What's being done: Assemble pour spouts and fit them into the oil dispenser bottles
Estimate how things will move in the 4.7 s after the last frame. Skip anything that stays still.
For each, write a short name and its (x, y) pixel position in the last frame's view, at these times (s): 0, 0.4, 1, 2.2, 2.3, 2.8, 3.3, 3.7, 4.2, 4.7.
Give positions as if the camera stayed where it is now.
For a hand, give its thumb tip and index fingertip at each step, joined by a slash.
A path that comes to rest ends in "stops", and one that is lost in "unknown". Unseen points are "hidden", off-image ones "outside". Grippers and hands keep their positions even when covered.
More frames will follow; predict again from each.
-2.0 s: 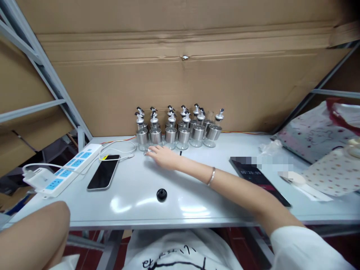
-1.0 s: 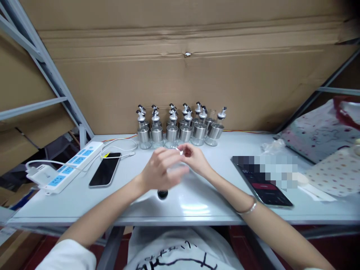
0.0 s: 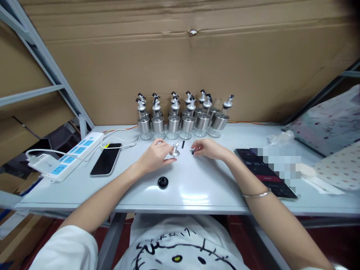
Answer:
silver metal pour spout: (175, 151) (180, 153) (184, 153) (185, 152) (185, 152) (185, 153) (184, 147) (185, 146) (185, 140) (184, 140)
round black stopper: (163, 182) (163, 182) (163, 182) (163, 182) (163, 182) (163, 182) (163, 182) (170, 175) (175, 143) (178, 142)
small black spout cap: (192, 151) (186, 146) (188, 145) (189, 144) (189, 144) (189, 145) (189, 140) (188, 138) stops
left hand: (177, 159)/(172, 155) (182, 164)/(178, 157) (185, 167)/(182, 156) (184, 165)/(185, 156) (184, 166)/(186, 157) (183, 167)/(184, 158) (174, 166)/(170, 159) (172, 171)/(167, 173) (173, 140)/(168, 145) (177, 145)/(171, 146)
right hand: (195, 155)/(192, 151) (187, 148)/(185, 146) (190, 143)/(187, 144) (190, 140)/(189, 144) (190, 140)/(188, 144) (189, 143)/(179, 147) (188, 137)/(183, 142) (188, 134)/(184, 142) (192, 132)/(193, 136) (190, 134)/(189, 134)

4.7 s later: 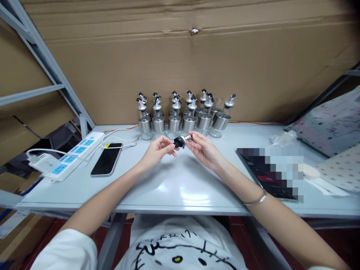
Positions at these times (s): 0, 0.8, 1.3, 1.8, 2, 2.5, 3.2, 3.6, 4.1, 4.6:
silver metal pour spout: (184, 140) (183, 141) (183, 142) (180, 143) hidden hidden hidden hidden hidden (177, 144)
round black stopper: (178, 143) (178, 144) (178, 147) (176, 146) (179, 151) (176, 150) (178, 150) (177, 152) (176, 154) (175, 148)
small black spout cap: (191, 137) (190, 140) (188, 141) (184, 145) hidden hidden hidden hidden hidden hidden
left hand: (178, 145)/(171, 146) (178, 148)/(180, 138) (178, 151)/(181, 143) (174, 146)/(177, 142) (177, 152)/(181, 145) (178, 155)/(175, 142) (175, 154)/(174, 156) (175, 156)/(171, 160) (173, 160)/(167, 161) (177, 152)/(178, 142)
right hand: (191, 134)/(190, 134) (190, 137)/(188, 137) (187, 139)/(186, 138) (183, 142)/(183, 143) (181, 146)/(180, 143) (178, 154)/(175, 149) (181, 153)/(178, 148) (180, 155)/(177, 151) (181, 159)/(178, 153) (178, 151)/(180, 146)

